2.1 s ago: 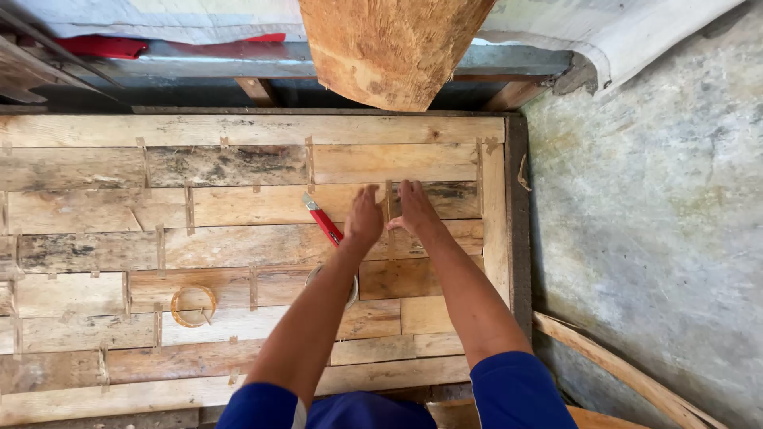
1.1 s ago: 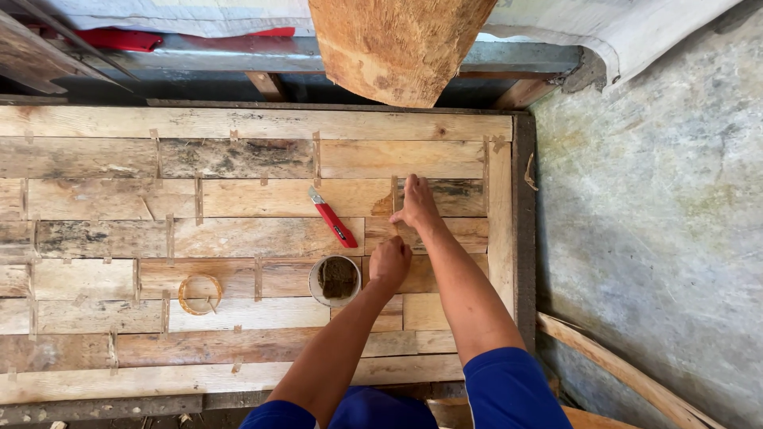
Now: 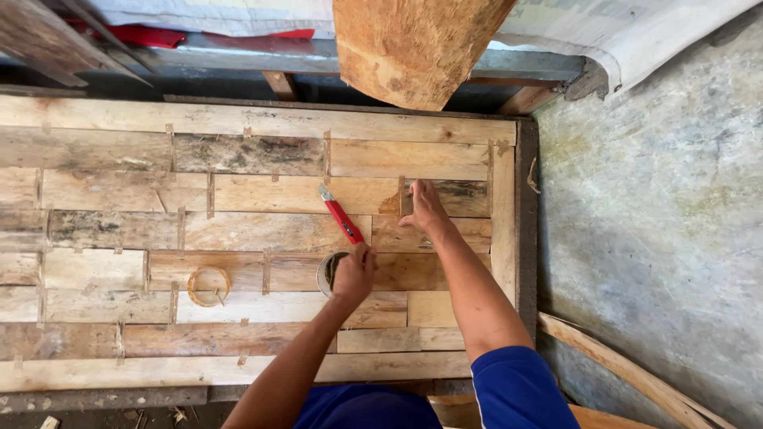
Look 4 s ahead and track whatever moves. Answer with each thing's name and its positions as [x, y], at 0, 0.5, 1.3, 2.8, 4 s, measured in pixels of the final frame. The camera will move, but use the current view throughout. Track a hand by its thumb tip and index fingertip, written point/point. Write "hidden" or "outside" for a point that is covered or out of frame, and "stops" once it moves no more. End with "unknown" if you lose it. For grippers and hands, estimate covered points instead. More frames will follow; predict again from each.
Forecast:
strip of brown paper tape: [367, 247] [342, 254] [345, 282] [363, 234] [301, 219]
left hand: [374, 250]/[371, 257] [335, 270]/[336, 274] [339, 290]/[335, 291] [353, 239]/[354, 243] [300, 230]/[301, 238]
right hand: [398, 224]/[412, 188] [397, 223]/[401, 222] [352, 282]/[364, 264] [375, 219]/[374, 220] [300, 205]/[310, 203]

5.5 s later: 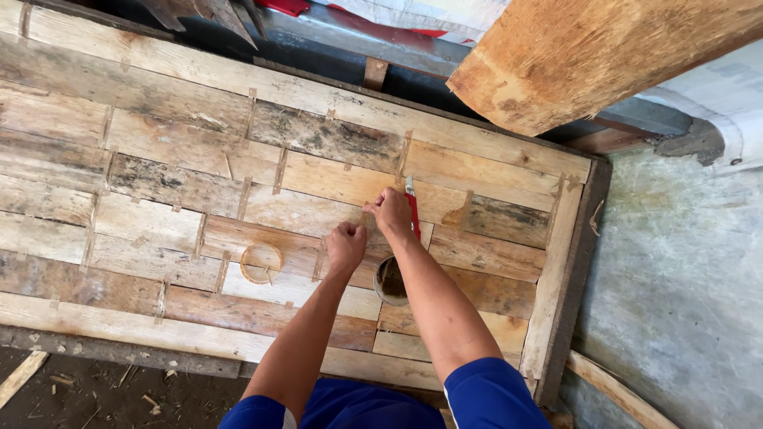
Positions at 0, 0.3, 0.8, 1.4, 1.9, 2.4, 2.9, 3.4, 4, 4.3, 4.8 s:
strip of brown paper tape: [364, 218] [363, 219] [366, 220] [364, 222] [355, 218] [354, 215] [361, 214] [389, 246] [402, 280] [404, 274] [403, 272]
left hand: [362, 228]/[359, 233] [362, 227]/[358, 235] [373, 231]/[365, 233] [376, 240]/[370, 242] [352, 225]/[354, 231] [353, 224]/[355, 231] [357, 225]/[359, 229] [381, 254]/[378, 254] [392, 282]/[387, 282] [389, 279]/[386, 278] [387, 277]/[385, 278]
right hand: [362, 209]/[380, 205] [362, 210]/[379, 206] [363, 211]/[379, 205] [363, 212]/[381, 204] [362, 214]/[379, 206] [364, 204]/[380, 205] [368, 197]/[380, 202] [400, 244]/[397, 236] [414, 276]/[426, 261] [405, 278]/[424, 260] [402, 271]/[419, 266]

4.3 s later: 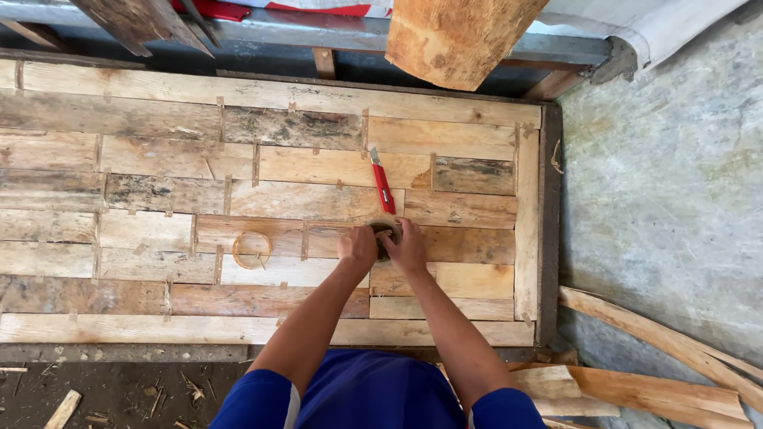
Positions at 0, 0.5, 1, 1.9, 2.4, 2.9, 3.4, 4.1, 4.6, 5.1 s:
strip of brown paper tape: [381, 235] [380, 233] [382, 233] [386, 186] [435, 126] [439, 117] stops
left hand: [369, 242]/[367, 243] [366, 240]/[365, 242] [365, 238]/[365, 240] [382, 189]/[379, 195] [432, 131]/[431, 141] [436, 123]/[436, 132] [437, 119]/[438, 129] stops
right hand: [383, 237]/[398, 217] [379, 232]/[394, 224] [375, 233]/[395, 225] [399, 212]/[407, 214] [451, 132]/[453, 134] [446, 104]/[451, 106] [438, 107]/[450, 112] [437, 108]/[451, 111] [435, 113]/[451, 112] [433, 117]/[450, 112]

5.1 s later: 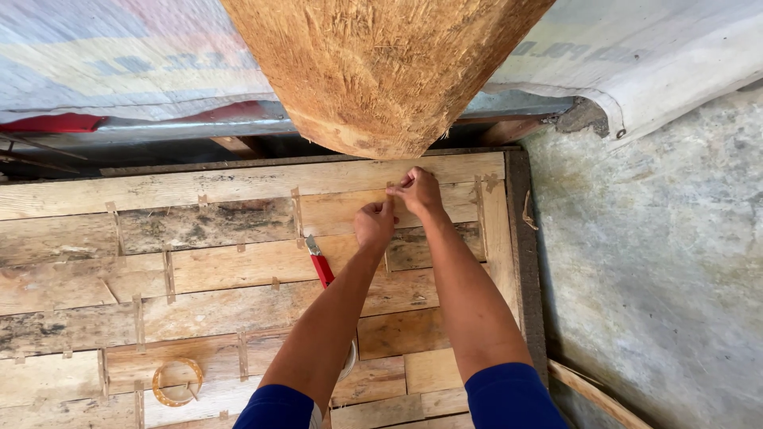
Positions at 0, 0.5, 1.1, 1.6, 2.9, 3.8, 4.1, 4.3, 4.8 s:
strip of brown paper tape: [389, 195] [391, 197] [393, 201] [381, 199] [391, 219] [454, 240] [444, 231] stops
left hand: [391, 199]/[391, 211] [399, 200]/[392, 209] [410, 213]/[404, 217] [383, 203]/[379, 209] [385, 222]/[386, 224] [418, 256]/[431, 233] [420, 255]/[431, 232] [416, 255]/[431, 232] [419, 253]/[429, 224]
right hand: [386, 192]/[405, 184] [384, 192]/[405, 184] [383, 192]/[404, 183] [388, 188]/[406, 182] [395, 218]/[391, 218] [457, 242]/[455, 243] [445, 227]/[447, 229] stops

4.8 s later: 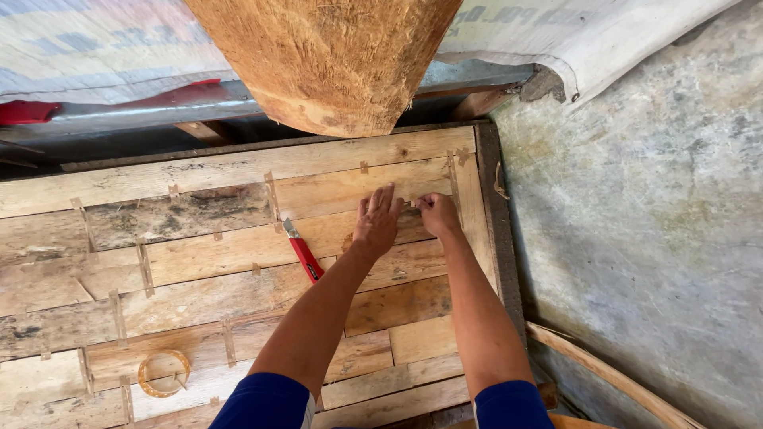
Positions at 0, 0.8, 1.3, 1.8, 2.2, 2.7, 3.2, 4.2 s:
right hand: [417, 200]/[417, 204] [411, 202]/[416, 207] [410, 199]/[418, 206] [404, 192]/[425, 201] [406, 188]/[423, 198] [405, 197]/[426, 200] stops

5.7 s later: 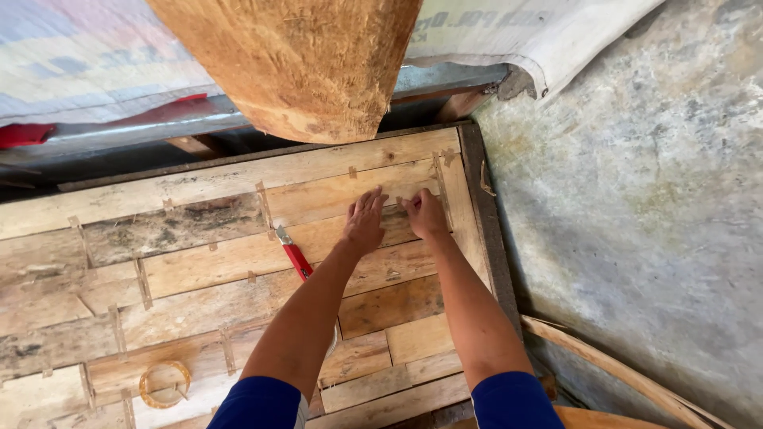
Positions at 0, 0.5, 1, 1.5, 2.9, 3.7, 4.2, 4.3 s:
left hand: [381, 230]/[384, 195] [364, 257]/[361, 228] [349, 264]/[344, 239] [325, 268]/[315, 271] [362, 267]/[359, 251] stops
right hand: [402, 201]/[415, 203] [400, 201]/[412, 204] [399, 205]/[410, 205] [367, 273]/[367, 267] [398, 227]/[404, 203] stops

